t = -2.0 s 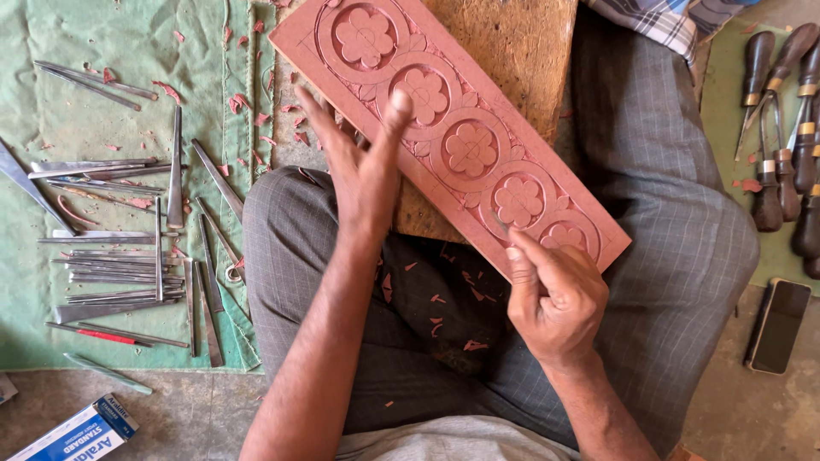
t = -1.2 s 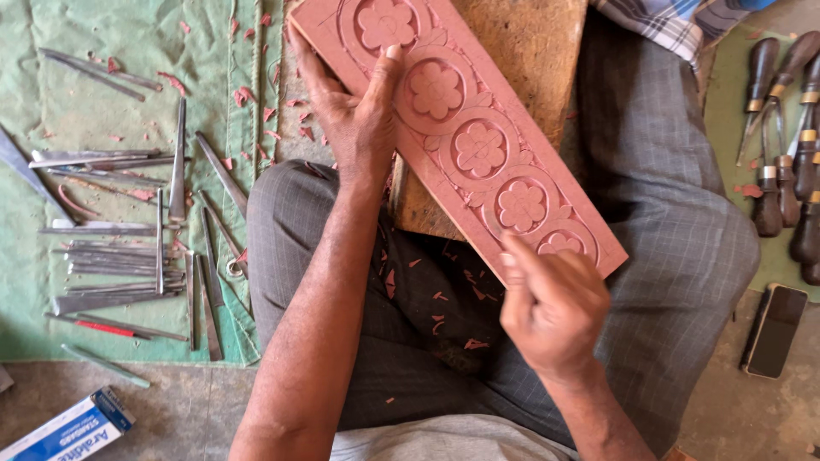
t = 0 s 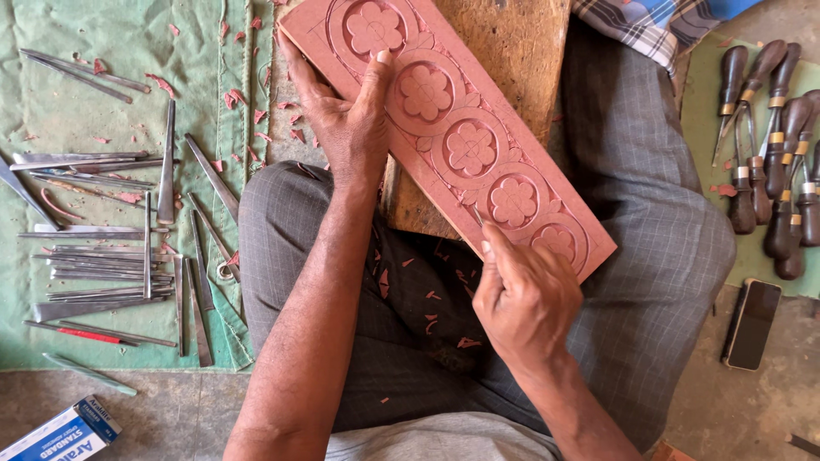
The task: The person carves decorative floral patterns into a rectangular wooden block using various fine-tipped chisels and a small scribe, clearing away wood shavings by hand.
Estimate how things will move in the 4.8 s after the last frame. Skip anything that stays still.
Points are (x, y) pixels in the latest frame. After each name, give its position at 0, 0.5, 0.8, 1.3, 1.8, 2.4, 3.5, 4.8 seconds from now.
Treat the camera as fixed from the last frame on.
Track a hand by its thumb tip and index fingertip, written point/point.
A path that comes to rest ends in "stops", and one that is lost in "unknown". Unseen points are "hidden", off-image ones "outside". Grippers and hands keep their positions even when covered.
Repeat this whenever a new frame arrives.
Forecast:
pink carved wooden block: (469, 146) (471, 148) (472, 151) (472, 153) (481, 177) stops
small thin steel chisel: (482, 222) (482, 224) (491, 223) (502, 224) (568, 221) (555, 219) (571, 205) (593, 221)
left hand: (381, 60)/(286, 25) (386, 61)/(287, 22) (387, 64)/(290, 26) (389, 65)/(294, 23) (408, 78)/(319, 25) (408, 83)/(327, 29) (412, 86)/(333, 32) (415, 84)/(338, 31)
right hand: (490, 244)/(490, 223) (498, 248)/(493, 227) (507, 241)/(503, 222) (512, 240)/(507, 220) (573, 235)/(573, 212) (565, 235)/(567, 223) (583, 226)/(575, 211) (594, 241)/(600, 228)

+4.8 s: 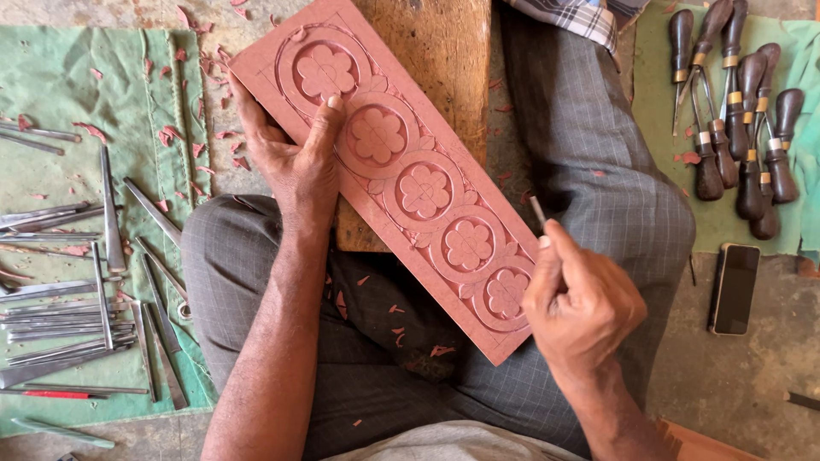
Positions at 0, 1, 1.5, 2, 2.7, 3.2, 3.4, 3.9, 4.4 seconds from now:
small thin steel chisel: (539, 215) (501, 216) (498, 216) (497, 218) (499, 219) (490, 210) stops
right hand: (544, 235)/(547, 221) (516, 227)/(511, 218) (512, 230)/(506, 218) (509, 233)/(505, 222) (512, 233)/(510, 224) (510, 226)/(499, 211) (511, 226)/(504, 212) (519, 231)/(500, 218) (524, 228)/(510, 218)

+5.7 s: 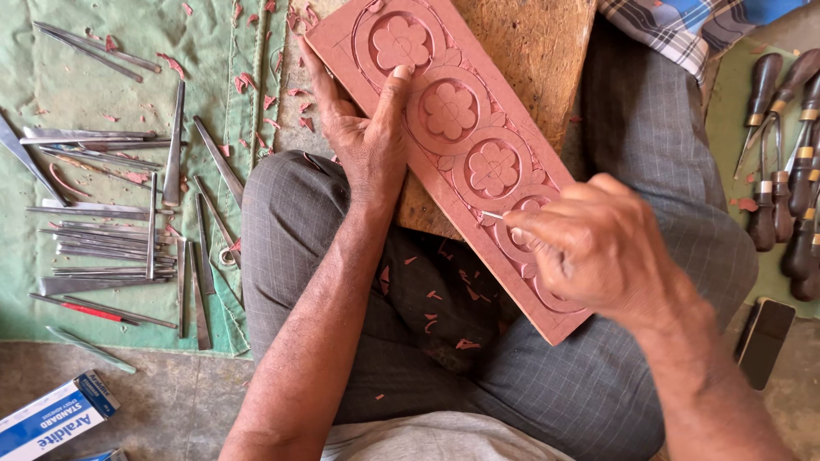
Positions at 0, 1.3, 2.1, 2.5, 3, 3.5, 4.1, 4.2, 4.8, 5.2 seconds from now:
small thin steel chisel: (497, 216) (484, 218) (488, 223) (483, 217) (496, 218) (483, 222) (502, 211) (499, 206) (492, 219) (481, 216)
left hand: (398, 75)/(303, 34) (404, 74)/(315, 25) (408, 74)/(323, 25) (408, 74)/(324, 26) (406, 75)/(322, 26) (407, 75)/(322, 24) (407, 71)/(326, 27) (417, 75)/(321, 29) (356, 67)/(293, 39) (394, 51)/(323, 1)
right hand: (537, 226)/(510, 225) (520, 232)/(499, 226) (524, 241)/(499, 226) (534, 226)/(497, 224) (521, 240)/(511, 221) (512, 240)/(496, 227) (511, 227)/(512, 218) (515, 222)/(522, 213) (510, 230)/(515, 226) (496, 225)/(497, 220)

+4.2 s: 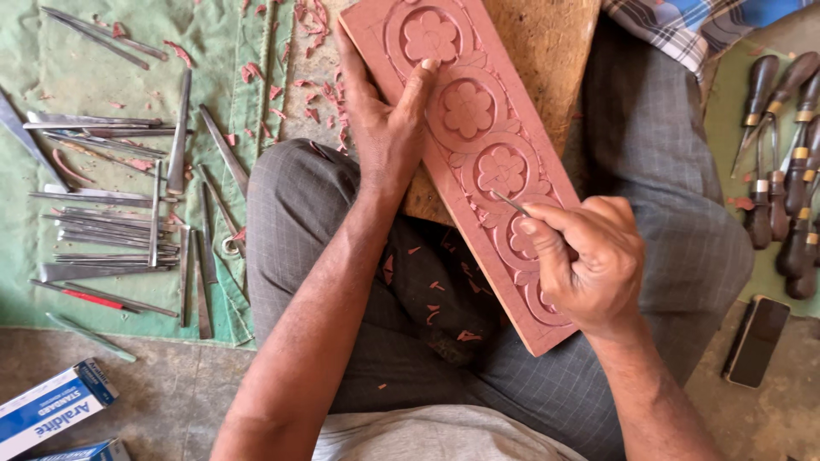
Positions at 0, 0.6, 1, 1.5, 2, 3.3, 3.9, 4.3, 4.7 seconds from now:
small thin steel chisel: (512, 204) (503, 217) (492, 213) (484, 223) (477, 215) (574, 210) (566, 192) (588, 183) (568, 196)
left hand: (435, 67)/(339, 13) (372, 55)/(306, 22) (412, 41)/outside (410, 38)/outside (411, 39)/outside (416, 48)/outside stops
right hand: (528, 220)/(536, 211) (520, 228)/(526, 224) (507, 222)/(508, 217) (497, 243)/(498, 227) (485, 232)/(485, 221) (584, 225)/(587, 213) (578, 206)/(576, 202) (602, 203)/(606, 187) (581, 214)/(580, 207)

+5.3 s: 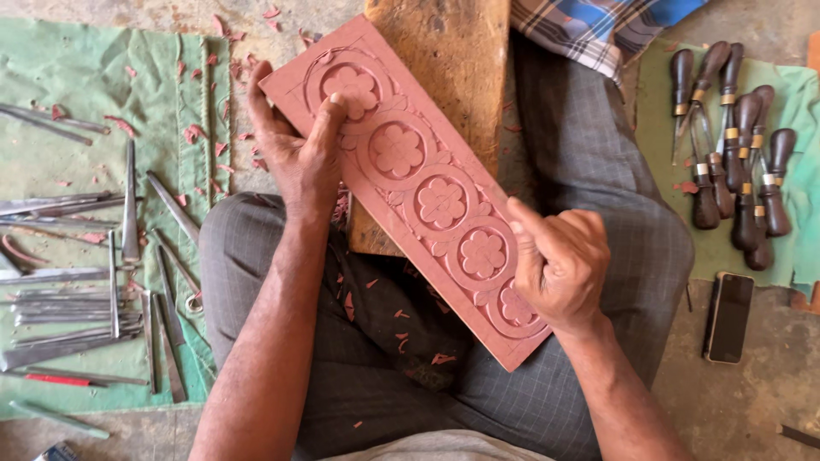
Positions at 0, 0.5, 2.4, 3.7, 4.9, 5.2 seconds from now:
small thin steel chisel: (505, 201) (493, 201) hidden (424, 248) (419, 245) (409, 236)
left hand: (333, 103)/(268, 64) (333, 101)/(266, 63) (333, 96)/(266, 56) (321, 92)/(251, 52) stops

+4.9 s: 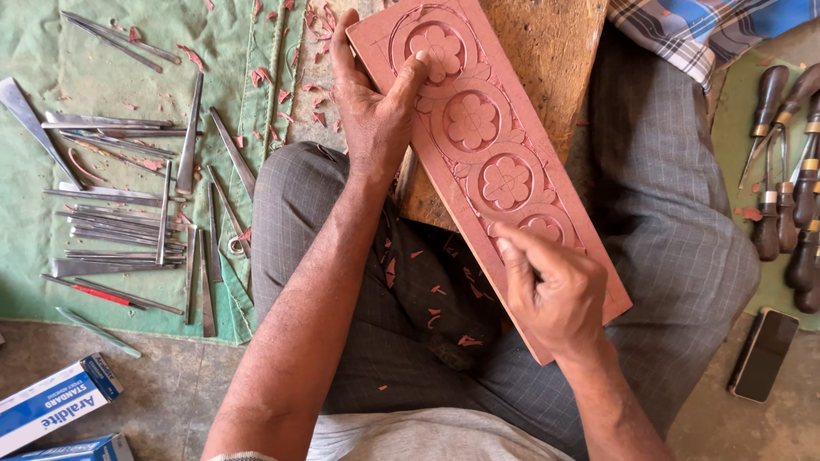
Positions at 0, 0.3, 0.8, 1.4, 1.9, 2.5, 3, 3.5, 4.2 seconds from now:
small thin steel chisel: (488, 225) (479, 216) (579, 214) (554, 203) (581, 192) (552, 254) (485, 222) (523, 193) (627, 246)
left hand: (416, 60)/(354, 11) (417, 58)/(355, 9) (492, 239)/(470, 144) (377, 75)/(305, 37) (437, 77)/(372, 19) (410, 55)/(356, 5) (410, 60)/(373, 24) (414, 66)/(366, 24) (471, 188)/(462, 189)
right hand: (510, 234)/(507, 217) (492, 232)/(488, 218) (591, 226)/(597, 210) (563, 215)/(566, 206) (581, 215)/(582, 197) (565, 264)/(570, 248) (498, 240)/(499, 228) (538, 214)/(538, 192) (639, 262)/(643, 249)

